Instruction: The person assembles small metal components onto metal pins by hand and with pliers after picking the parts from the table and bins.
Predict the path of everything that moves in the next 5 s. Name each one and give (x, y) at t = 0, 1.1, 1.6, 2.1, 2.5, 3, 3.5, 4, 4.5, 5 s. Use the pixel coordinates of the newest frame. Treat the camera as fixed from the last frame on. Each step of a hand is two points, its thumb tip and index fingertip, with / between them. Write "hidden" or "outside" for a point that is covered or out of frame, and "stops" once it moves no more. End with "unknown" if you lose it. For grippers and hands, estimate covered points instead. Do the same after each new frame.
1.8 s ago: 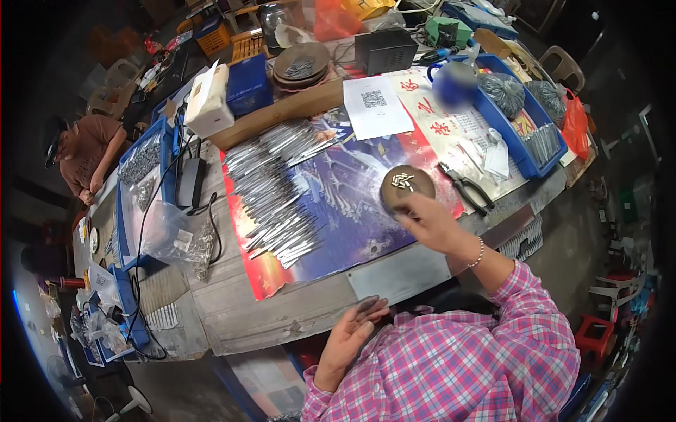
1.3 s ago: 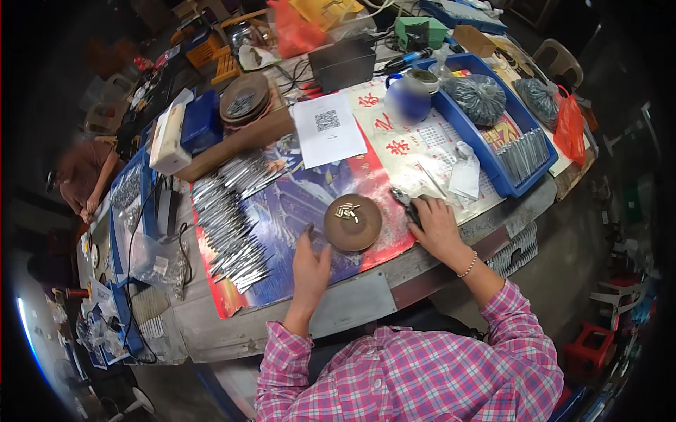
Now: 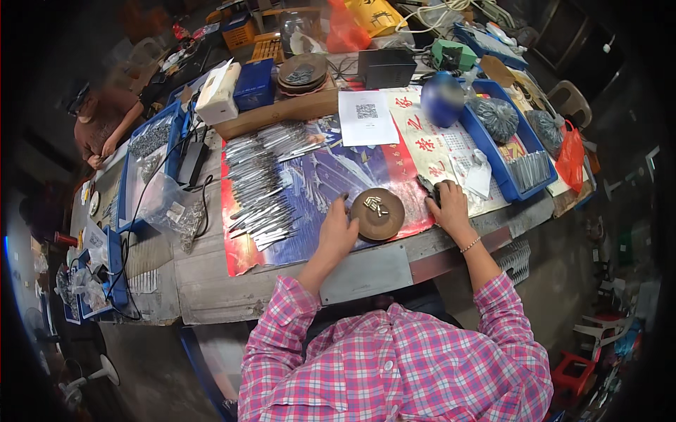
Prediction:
slim pointed metal pin: hidden hidden hidden hidden hidden hidden hidden hidden (293, 153) (291, 180)
left hand: (355, 221)/(344, 197) (269, 108)/(280, 98) (79, 259)/(78, 245) (91, 241)/(92, 221) (95, 241)/(95, 216) (97, 190)/(104, 159) (294, 162)/(292, 160) (287, 161)/(288, 160) (302, 166)/(301, 164) (294, 187)/(295, 176)

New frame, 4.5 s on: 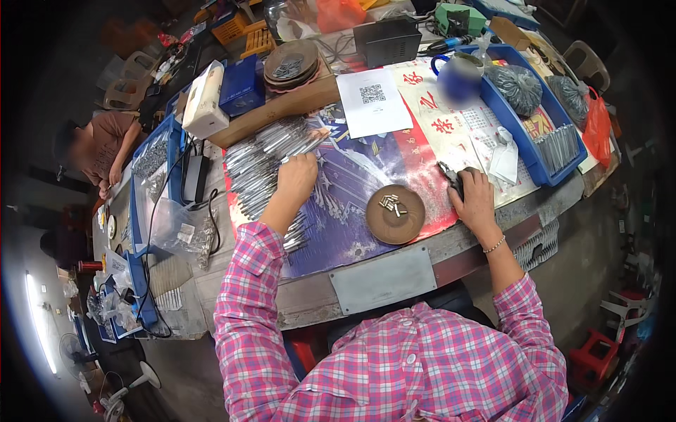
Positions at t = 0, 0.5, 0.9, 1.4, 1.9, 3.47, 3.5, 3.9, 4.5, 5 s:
slim pointed metal pin: (295, 155) (290, 197) (329, 282) (357, 296) (368, 297) (394, 289) (394, 289) (393, 289) (392, 292) (390, 297)
small metal sleeve: hidden hidden hidden hidden (398, 233) (401, 271) (401, 271) (398, 274) (393, 284) (396, 278)
left hand: (306, 167)/(306, 166) (295, 206)/(294, 192) (339, 292)/(338, 283) (358, 299)/(364, 291) (367, 296)/(376, 287) (392, 291)/(402, 287) (393, 291)/(402, 286) (393, 289)/(400, 291) stops
right hand: (453, 190)/(463, 176) (454, 191)/(464, 176) (423, 219)/(423, 206) (408, 211)/(410, 203) (405, 234)/(406, 226) (407, 267)/(403, 262) (407, 268)/(402, 263) (399, 281)/(397, 276) (394, 283)/(392, 278) (398, 273)/(402, 272)

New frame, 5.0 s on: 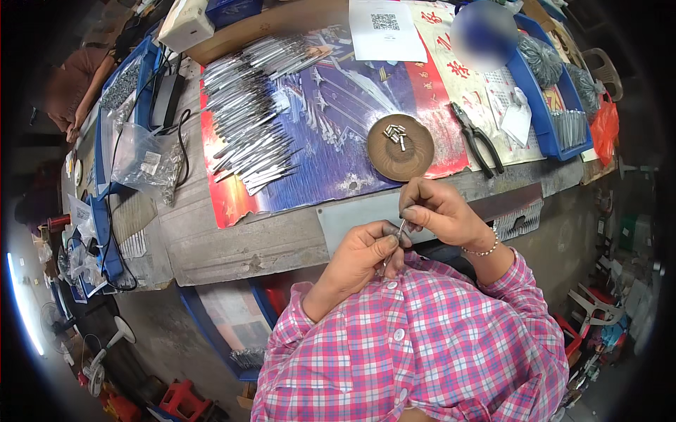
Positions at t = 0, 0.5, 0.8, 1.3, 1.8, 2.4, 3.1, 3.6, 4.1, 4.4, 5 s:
slim pointed metal pin: (394, 243) (390, 240) (387, 241) (389, 239) (395, 238) (408, 254) (392, 242) (386, 206) (391, 204) (395, 215) (372, 221)
left hand: (394, 237)/(404, 243) (384, 236)/(400, 243) (389, 232)/(399, 237) (390, 231)/(398, 237) (387, 234)/(400, 237) (402, 248)/(411, 247) (395, 232)/(397, 234) (388, 211)/(387, 205) (396, 200)/(393, 191) (395, 196)/(393, 197) (375, 209)/(379, 210)
right hand: (408, 214)/(410, 213) (400, 229)/(395, 226) (395, 225)/(396, 222) (399, 219)/(402, 219) (402, 223)/(406, 221) (422, 236)/(418, 233) (403, 218)/(407, 216) (399, 197)/(396, 190) (385, 218)/(386, 226) (383, 230)/(391, 242) (369, 240)/(373, 248)

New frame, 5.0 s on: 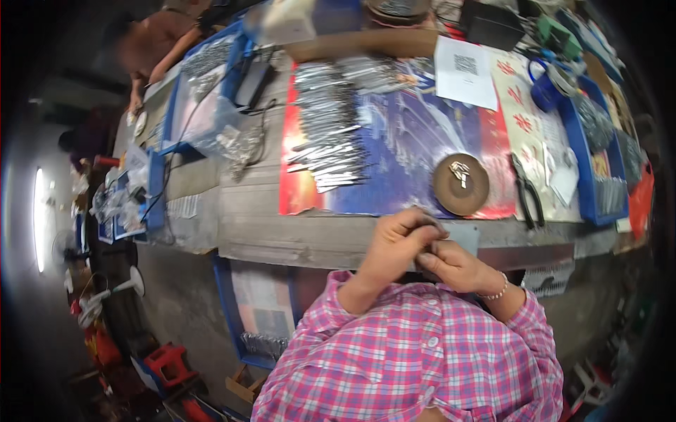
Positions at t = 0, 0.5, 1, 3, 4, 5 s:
slim pointed metal pin: (428, 243) (431, 243) (430, 240) (434, 252) (434, 254) (428, 262)
small metal sleeve: hidden hidden hidden (446, 231) (446, 236) (435, 247)
left hand: (433, 233)/(437, 234) (433, 230)/(435, 228) (431, 226)/(432, 224) (437, 247)/(444, 258) (434, 251)/(441, 267) (424, 260)/(432, 277)
right hand: (422, 258)/(421, 267) (421, 248)/(420, 250) (418, 256)/(422, 271) (448, 229)/(444, 229) (457, 226)/(451, 225) (443, 240)/(440, 240)

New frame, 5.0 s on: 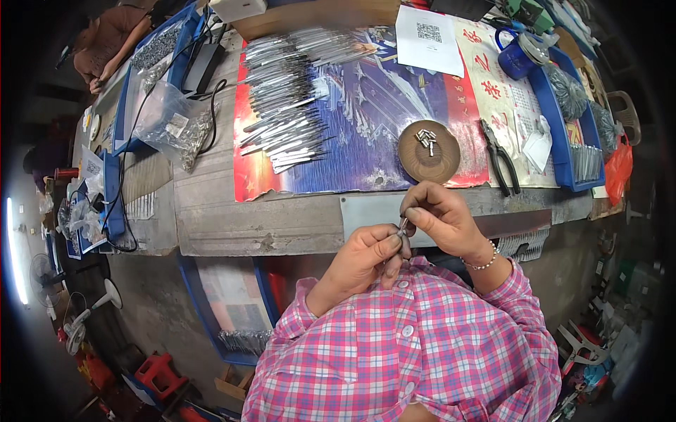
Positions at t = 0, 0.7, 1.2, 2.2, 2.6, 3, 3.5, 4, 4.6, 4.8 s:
slim pointed metal pin: (399, 237) (396, 240) (404, 248) (348, 239) (219, 308) (234, 339) hidden hidden hidden hidden
small metal sleeve: (406, 219) (404, 223) (411, 238) hidden hidden hidden hidden hidden hidden hidden
left hand: (394, 235)/(405, 252) (394, 241)/(402, 259) (398, 251)/(401, 270) (342, 248)/(354, 238) (225, 309)/(223, 303) (239, 337)/(236, 338) (211, 324)/(207, 321) (338, 125)/(337, 113) (356, 66)/(355, 58) (365, 68)/(366, 63)
right hand: (413, 211)/(410, 212) (411, 214)/(408, 211) (436, 194)/(433, 194) (389, 200)/(392, 202) (334, 265)/(333, 245) (336, 290)/(334, 275) (351, 278)/(345, 267) (440, 227)/(440, 219) (461, 218)/(465, 212) (459, 217)/(463, 211)

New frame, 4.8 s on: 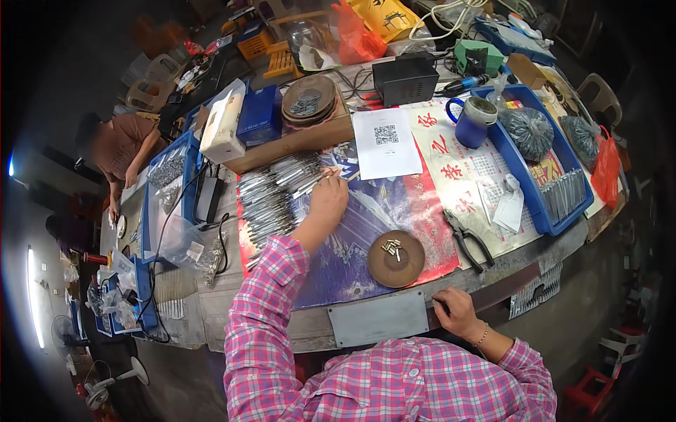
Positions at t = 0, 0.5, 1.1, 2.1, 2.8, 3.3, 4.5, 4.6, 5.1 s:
slim pointed metal pin: (336, 176) (333, 230) (348, 340) (381, 337) (378, 339) (380, 339) (377, 335) (368, 314) (364, 312)
small metal sleeve: hidden hidden hidden (390, 292) (381, 320) (382, 323) hidden hidden hidden
left hand: (338, 188)/(337, 183) (337, 245)/(335, 232) (346, 341)/(352, 331) (382, 331)/(392, 330) (379, 334)/(389, 330) (382, 332)/(389, 328) (376, 332)/(383, 331) (373, 313)/(372, 309) (369, 311)/(362, 311)
right hand: (436, 304)/(439, 298) (435, 301)/(437, 295) (403, 259)/(409, 252) (396, 292)/(389, 286) (386, 316)/(382, 314) (384, 318)/(386, 316) (374, 326)/(377, 323) (370, 306)/(380, 303) (367, 303)/(376, 302)

